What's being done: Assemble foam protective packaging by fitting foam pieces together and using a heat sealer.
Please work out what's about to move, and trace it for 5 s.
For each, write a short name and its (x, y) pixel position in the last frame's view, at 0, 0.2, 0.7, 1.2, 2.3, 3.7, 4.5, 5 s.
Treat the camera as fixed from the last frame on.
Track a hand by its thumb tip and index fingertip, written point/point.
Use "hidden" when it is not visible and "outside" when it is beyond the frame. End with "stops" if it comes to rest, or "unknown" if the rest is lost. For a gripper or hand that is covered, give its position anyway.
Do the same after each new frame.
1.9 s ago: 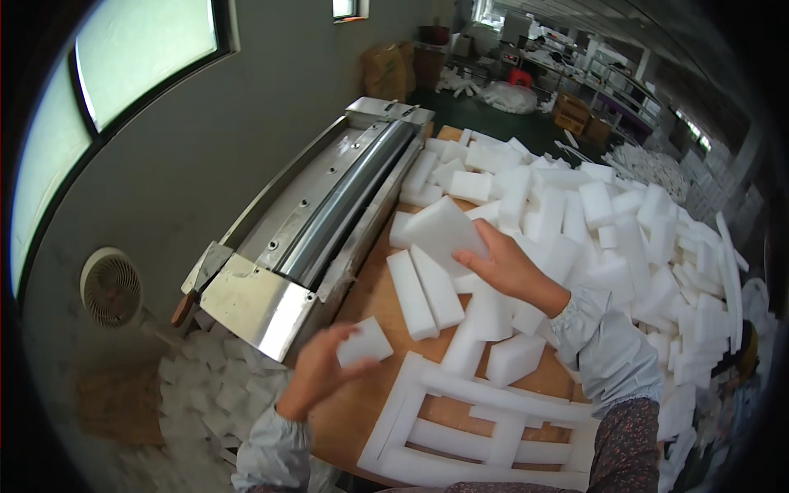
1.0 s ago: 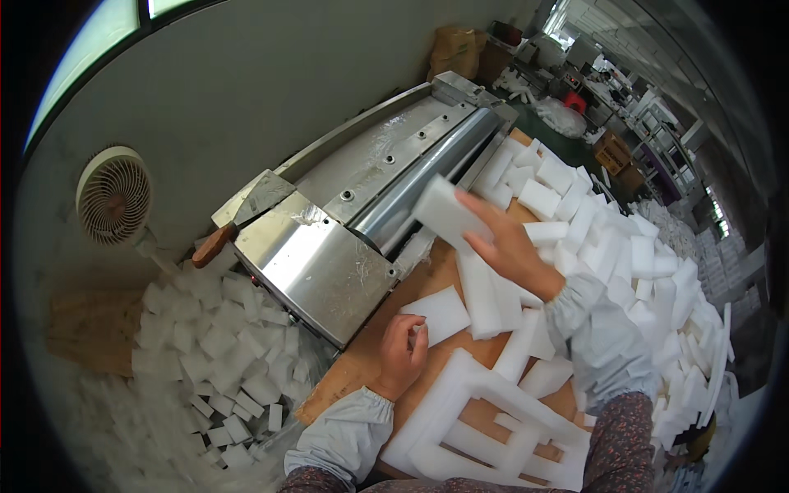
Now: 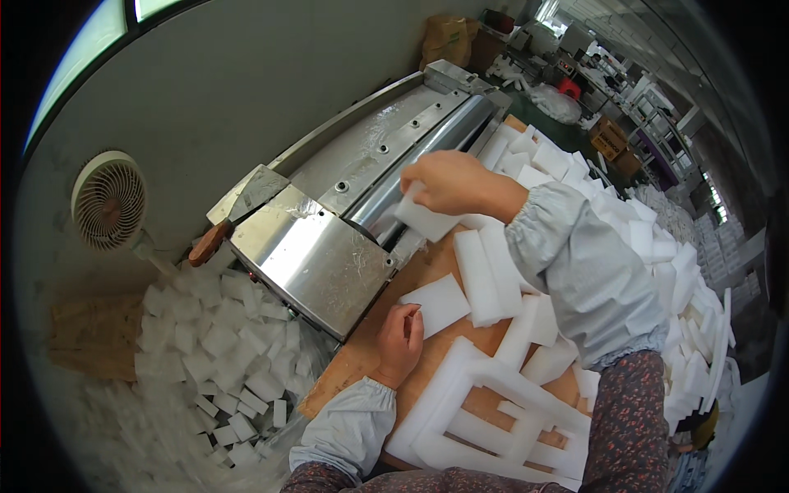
thick white foam block: (427, 213) (403, 184) (472, 316) (456, 387) (464, 385) (454, 374) (443, 417) (453, 413)
left hand: (418, 314)/(418, 308) (424, 316)/(423, 310) (452, 329)/(449, 316) (459, 391)/(448, 360) (464, 389)/(458, 366) (466, 383)/(446, 377) (441, 430)/(424, 402) (416, 421)/(408, 403)
right hand: (422, 195)/(412, 188) (407, 166)/(400, 154) (490, 350)/(495, 314) (493, 377)/(499, 352) (490, 365)/(494, 348) (457, 341)/(454, 355) (454, 409)/(450, 399) (459, 404)/(458, 402)

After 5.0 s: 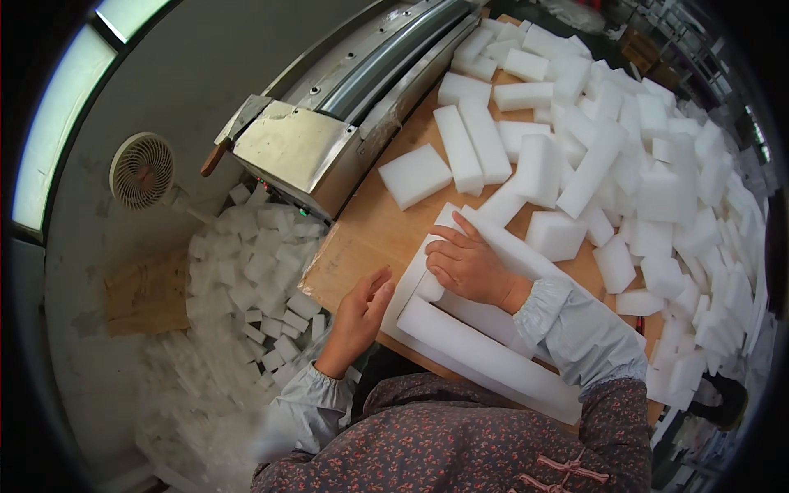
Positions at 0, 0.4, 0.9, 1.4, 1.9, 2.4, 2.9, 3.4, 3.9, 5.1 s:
thick white foam block: (432, 279) (440, 243) (408, 238) (440, 263) (433, 264) (485, 276) (465, 275) (446, 273) (430, 272) (436, 264)
white foam packaging frame: (512, 323) (512, 323) (512, 323) (516, 322) (511, 326) (525, 318) (551, 335) (534, 326) (514, 316) (523, 318)
left hand: (389, 285)/(387, 269) (459, 260)/(436, 253) (441, 247)/(424, 226) (445, 232)/(460, 195) (434, 234)/(444, 200) (508, 217)/(537, 175) (627, 346)/(626, 329) (615, 344)/(616, 330) (616, 323)/(627, 295) (450, 237)/(452, 197)
right hand: (436, 268)/(436, 267) (469, 213)/(465, 213) (470, 226)/(473, 219) (608, 355)/(638, 334) (608, 353)/(636, 338) (608, 353)/(631, 346) (606, 353)/(614, 358) (600, 357)/(614, 351) (603, 359)/(626, 345) (609, 351)/(638, 331)

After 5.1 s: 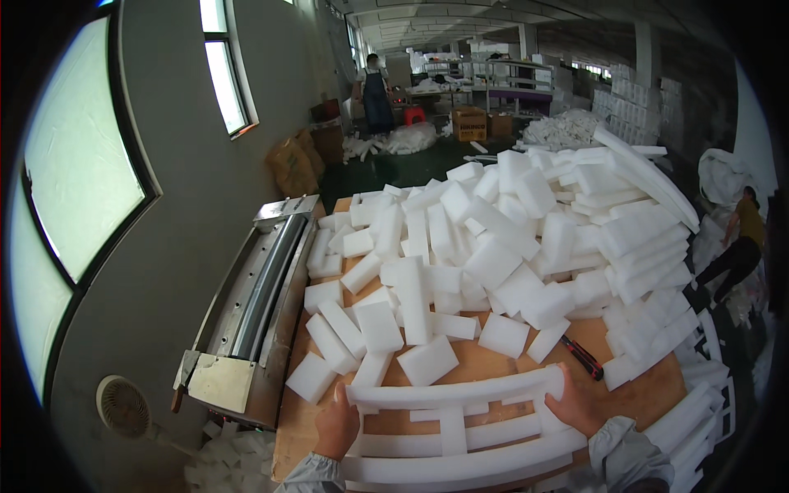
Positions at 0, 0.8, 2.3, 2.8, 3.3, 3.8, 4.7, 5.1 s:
thick white foam block: (353, 429) (355, 410) (350, 421) (356, 425) (355, 429) (345, 426) (347, 425) (343, 414)
left hand: (355, 407)/(340, 381) (363, 416)/(344, 413) (359, 413)/(338, 394) (350, 413)/(339, 375) (349, 417)/(342, 384) (326, 465)/(312, 439) (358, 473)/(348, 460) (353, 472)/(339, 456)
right hand: (550, 396)/(564, 361) (337, 388)/(349, 384) (322, 382)/(333, 375) (550, 394)/(567, 357) (549, 396)/(565, 366) (587, 423)/(590, 412) (550, 459)/(572, 437) (552, 457)/(567, 437)

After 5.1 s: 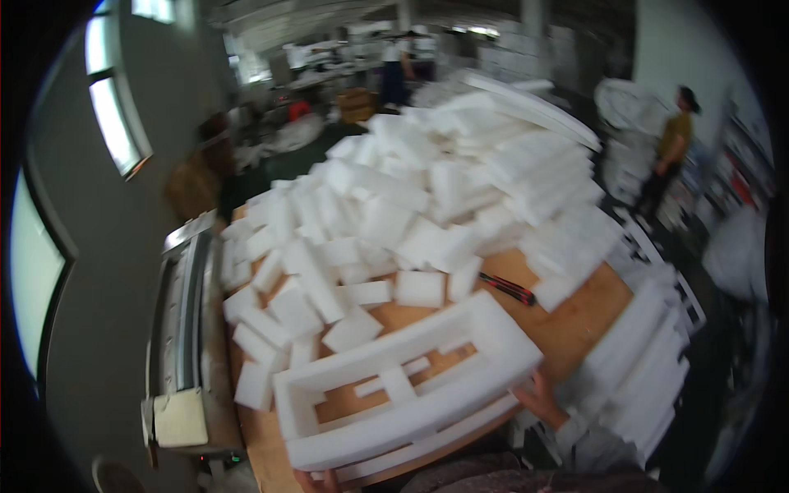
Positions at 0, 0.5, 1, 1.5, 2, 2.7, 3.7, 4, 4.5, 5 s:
white foam packaging frame: (402, 387) (493, 343) (708, 192) hidden hidden hidden hidden hidden hidden hidden
left hand: (331, 467)/(311, 455) (251, 467)/(210, 458) (590, 394)/(616, 369) (442, 407)/(437, 391) (416, 408)/(416, 395) (422, 408)/(412, 399) (389, 366)/(386, 370) (343, 341)/(343, 341) (398, 356)/(396, 350) (368, 371)/(370, 367)
right hand: (515, 390)/(522, 367) (571, 332)/(572, 295) (607, 340)/(602, 338) (419, 406)/(417, 393) (412, 412)/(413, 402) (411, 377)/(407, 376) (370, 357)/(369, 362) (351, 433)/(352, 423) (419, 399)/(429, 392) (393, 424)/(398, 421)

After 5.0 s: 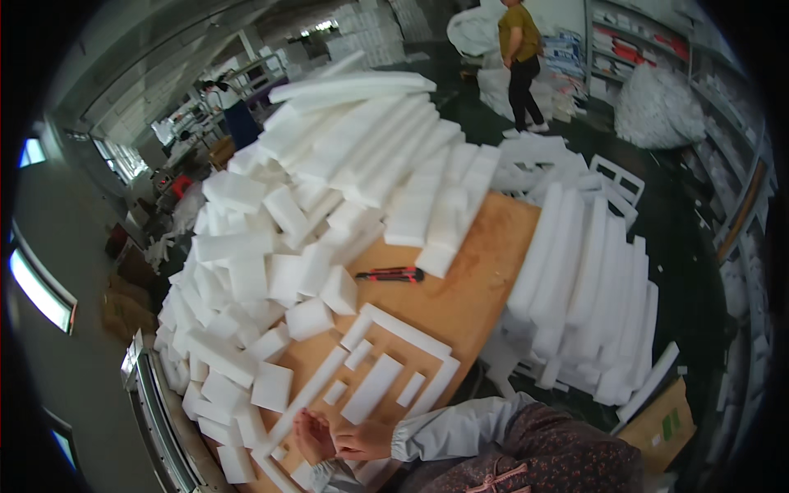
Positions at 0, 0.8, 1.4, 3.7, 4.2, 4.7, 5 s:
left hand: (297, 416)/(298, 411) (315, 425)/(316, 414) (317, 427)/(318, 417) (314, 423)/(315, 413) (314, 424)/(315, 414) (308, 428)/(309, 417) (305, 429)/(307, 418)
right hand: (338, 454)/(342, 449) (352, 422)/(343, 412) (351, 427)/(345, 415) (358, 421)/(348, 411) (358, 424)/(346, 412) (382, 369)/(371, 351) (415, 333)/(411, 319)

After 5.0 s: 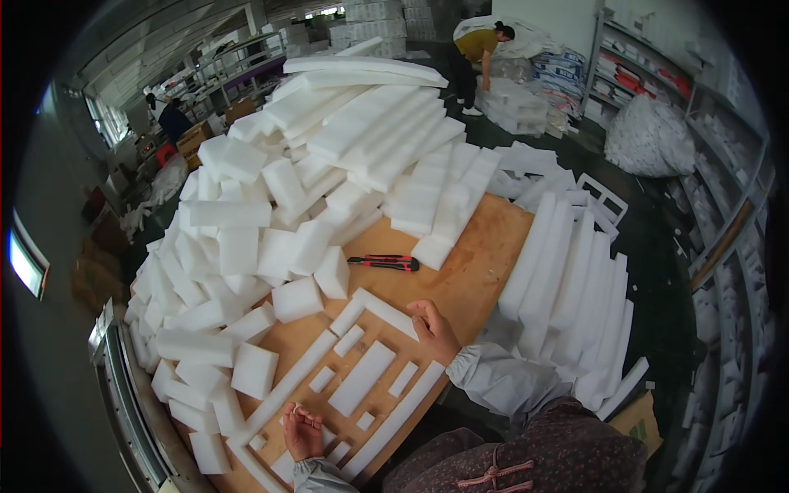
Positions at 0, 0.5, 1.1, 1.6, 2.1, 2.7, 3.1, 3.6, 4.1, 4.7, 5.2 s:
long white foam block: (226, 213) (226, 213) (226, 213) (226, 213) (226, 213) (226, 213) (270, 249) (381, 331) (372, 339) stops
long white foam block: (197, 319) (197, 319) (197, 319) (197, 319) (197, 319) (197, 319) (197, 319) (197, 319) (197, 319) (193, 297) (321, 419)
left hand: (290, 414)/(291, 402) (286, 416)/(289, 404) (293, 427)/(297, 412) (282, 466)/(281, 453) (273, 472)/(274, 463) (279, 469)/(279, 460) (276, 468)/(278, 459) (274, 468)/(276, 459) (278, 469)/(278, 461) (278, 466)/(279, 457) (325, 436)/(316, 427)
right hand: (416, 319)/(413, 305) (441, 309)/(436, 299) (428, 287)/(424, 288) (396, 296)/(389, 289) (323, 272)/(317, 248) (272, 211)/(259, 190) (315, 281)/(298, 230) (422, 352)/(398, 321) (365, 335)/(352, 307) (237, 303)/(230, 274) (355, 427)/(347, 404)

